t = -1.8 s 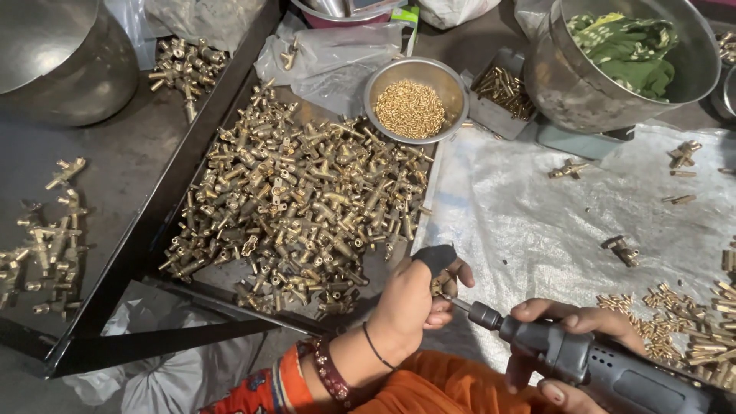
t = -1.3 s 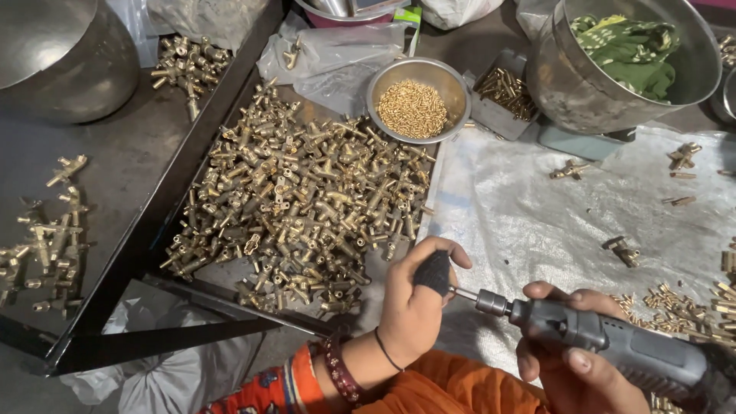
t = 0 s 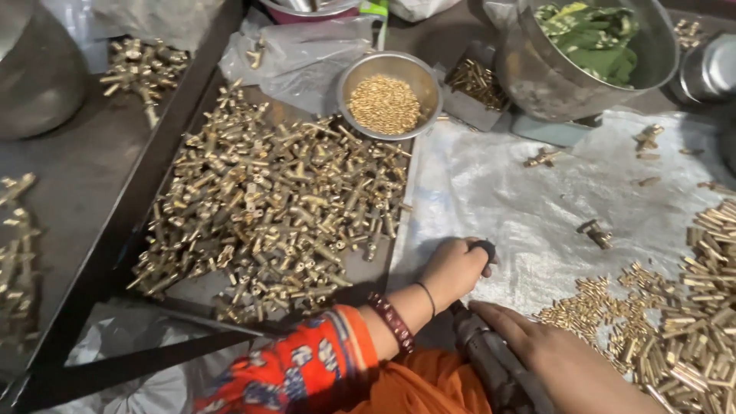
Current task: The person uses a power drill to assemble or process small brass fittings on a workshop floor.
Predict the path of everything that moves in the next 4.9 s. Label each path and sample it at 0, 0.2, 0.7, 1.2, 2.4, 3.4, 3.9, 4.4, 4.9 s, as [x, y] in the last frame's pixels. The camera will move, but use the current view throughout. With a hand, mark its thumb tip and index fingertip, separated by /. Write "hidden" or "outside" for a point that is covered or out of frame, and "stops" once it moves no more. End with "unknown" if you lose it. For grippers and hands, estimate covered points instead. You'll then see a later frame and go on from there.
grey electric drill: [506, 374] [532, 373] [532, 373] [532, 373] [601, 362] [617, 362] [624, 348] [621, 356] [592, 349]
brass valve fitting: hidden hidden [472, 266] [470, 263] [455, 273] [441, 282] [443, 289] [446, 296] [288, 278]
left hand: [487, 248]/[496, 263] [492, 252]/[507, 267] [482, 242]/[497, 258] [473, 230]/[493, 234] [477, 232]/[489, 264] [446, 235]/[471, 273] [447, 247]/[473, 269] [449, 260]/[475, 272] [160, 209]/[163, 213]
right hand: [531, 367]/[488, 301] [575, 292]/[571, 277] [579, 284]/[578, 269] [497, 274]/[493, 256] [525, 367]/[531, 315] [561, 373]/[598, 323] [580, 361]/[596, 302] [567, 370]/[584, 318] [538, 355]/[560, 312]

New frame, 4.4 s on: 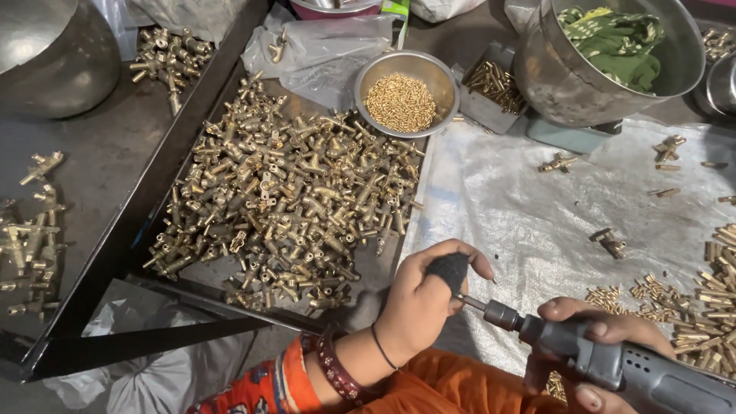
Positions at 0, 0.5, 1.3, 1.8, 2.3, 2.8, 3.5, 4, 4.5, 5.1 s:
grey electric drill: [630, 368] [600, 360] [576, 355] [594, 369] [605, 363] [590, 363] [570, 362] [577, 369] [577, 373] [591, 329]
brass valve fitting: [455, 297] [302, 267] [68, 222] [68, 222] [68, 222] [68, 222] hidden hidden hidden hidden
brass valve fitting: hidden hidden [346, 187] [429, 296] [431, 312] [274, 268] [74, 212] stops
brass valve fitting: hidden hidden hidden hidden hidden hidden hidden [403, 296] [424, 297] [432, 302]
left hand: [460, 263]/[485, 277] [182, 196]/[185, 200] [356, 181]/[349, 151] [441, 267]/[454, 297] [432, 272]/[460, 280] [382, 261]/[400, 253] [324, 190]/[330, 174] [423, 264]/[418, 283] [424, 250]/[441, 285] [427, 271]/[446, 273]
right hand: [573, 382]/[593, 331] [544, 366]/[569, 324] [516, 367]/[541, 321] [536, 380]/[561, 325] [564, 376]/[570, 321] [545, 372]/[558, 320] [521, 373]/[542, 327] [524, 380]/[550, 324] [519, 384]/[545, 331] [558, 329]/[540, 293]

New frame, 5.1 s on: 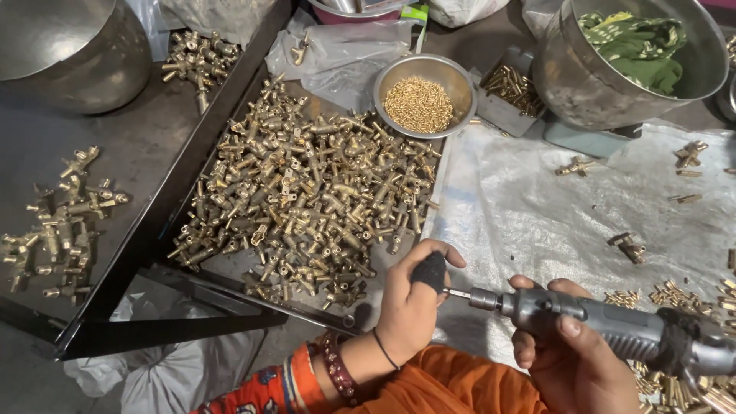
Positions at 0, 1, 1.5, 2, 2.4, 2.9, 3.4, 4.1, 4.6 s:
grey electric drill: [604, 324] [588, 351] [579, 355] [580, 374] [587, 377] [586, 382] [524, 359] [538, 357] [539, 355]
brass valve fitting: [444, 290] [85, 158] stops
brass valve fitting: hidden hidden hidden [410, 284] [440, 298] [437, 294] hidden hidden hidden
left hand: [439, 264]/[458, 267] [310, 191]/[334, 153] [300, 179]/[312, 171] [426, 252]/[428, 267] [449, 274]/[458, 299] [447, 263]/[465, 281] [497, 237]/[515, 234] [528, 285]/[535, 245] [536, 310]/[539, 290]
right hand: [570, 324]/[552, 289] [528, 362]/[542, 316] [525, 367]/[540, 324] [518, 377]/[544, 330] [529, 393]/[557, 338] [525, 393]/[553, 347] [535, 328]/[509, 290] [568, 249]/[518, 262] [585, 121]/[550, 132]

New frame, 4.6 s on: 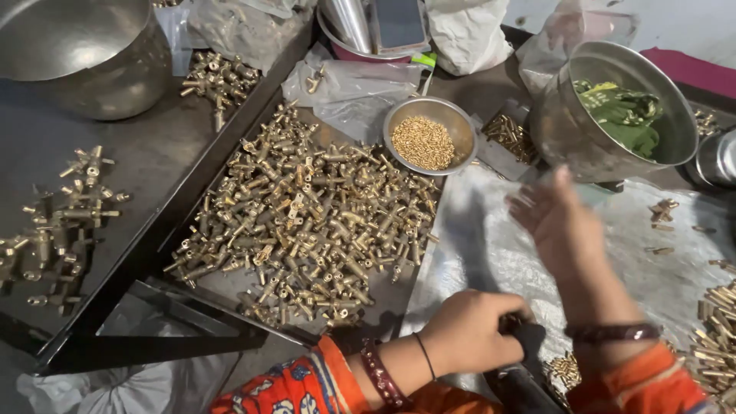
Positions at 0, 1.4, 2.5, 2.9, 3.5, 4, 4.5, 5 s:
grey electric drill: [523, 389] [523, 389] outside [564, 401] [607, 363] [617, 376] [622, 361] [625, 367]
brass valve fitting: hidden [486, 297] hidden hidden [482, 304] [457, 310] [453, 306] [455, 318]
left hand: [524, 344]/[526, 325] [486, 275]/[507, 280] [508, 358]/[510, 348] [493, 353]/[513, 340] [492, 320]/[509, 307] [458, 281]/[479, 310] [453, 269]/[470, 303] [455, 282]/[480, 305]
right hand: [570, 170]/[536, 176] [507, 316]/[506, 303] outside/[535, 389] unknown

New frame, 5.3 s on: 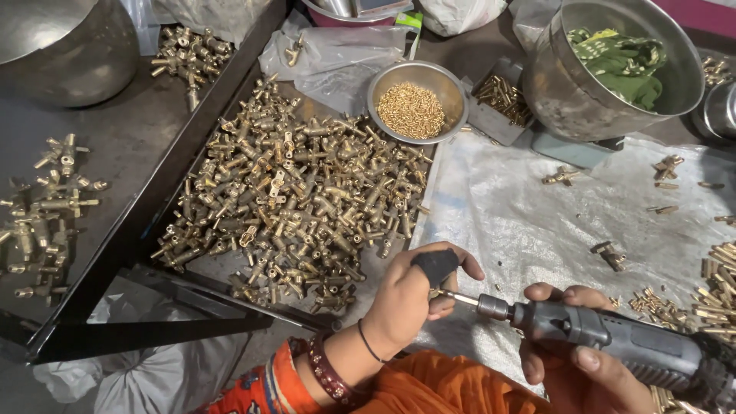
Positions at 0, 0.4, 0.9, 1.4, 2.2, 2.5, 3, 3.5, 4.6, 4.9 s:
grey electric drill: [619, 337] [615, 339] [586, 337] [573, 346] [595, 347] [596, 352] [600, 327] [600, 332] [589, 346] [593, 353]
brass valve fitting: [438, 292] [450, 298] [85, 117] stops
brass valve fitting: hidden hidden hidden hidden [434, 284] [433, 281] [438, 289] [440, 300] [76, 143] [76, 143]
brass valve fitting: hidden hidden hidden hidden hidden hidden hidden hidden [410, 227] [408, 263]
left hand: [445, 254]/[472, 273] [454, 270]/[476, 283] [266, 154]/[284, 126] [360, 162]/[361, 153] [439, 255]/[455, 276] [439, 245]/[455, 278] [434, 254]/[462, 263] [443, 261]/[468, 271] [396, 223]/[413, 206] [416, 242]/[422, 246]
right hand: [585, 355]/[568, 296] [573, 359]/[562, 300] [545, 355]/[539, 301] [517, 364]/[521, 313] [542, 360]/[552, 300] [543, 366]/[553, 303] [566, 334]/[549, 289] [565, 350]/[549, 297] [539, 360]/[540, 308] [539, 366]/[548, 312]

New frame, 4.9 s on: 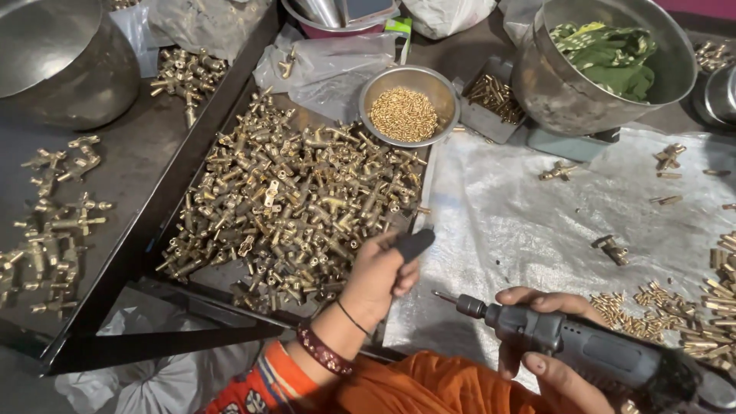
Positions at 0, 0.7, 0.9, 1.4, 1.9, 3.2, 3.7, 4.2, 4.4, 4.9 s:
grey electric drill: [584, 345] [577, 356] [563, 369] [538, 387] [558, 361] [574, 355] [585, 357] [598, 321] [597, 321] [586, 325]
brass valve fitting: [403, 265] [429, 282] [429, 279] [428, 291] [193, 162] [111, 152] stops
brass valve fitting: hidden hidden hidden hidden hidden [429, 274] [424, 282] [433, 293] [435, 292] hidden
left hand: [410, 243]/[416, 247] [433, 250]/[445, 280] [430, 249]/[444, 276] [435, 268]/[456, 283] [235, 166]/[261, 140] [433, 251]/[446, 274] [432, 247]/[452, 276] [430, 261]/[457, 271] [429, 265]/[454, 268] [290, 206]/[290, 214]
right hand: [531, 361]/[538, 306] [513, 366]/[532, 316] [498, 374]/[520, 328] [483, 392]/[495, 353] [498, 372]/[520, 325] [513, 367]/[536, 313] [525, 371]/[540, 314] [566, 329]/[545, 287] [560, 334]/[543, 287] [545, 335]/[545, 288]

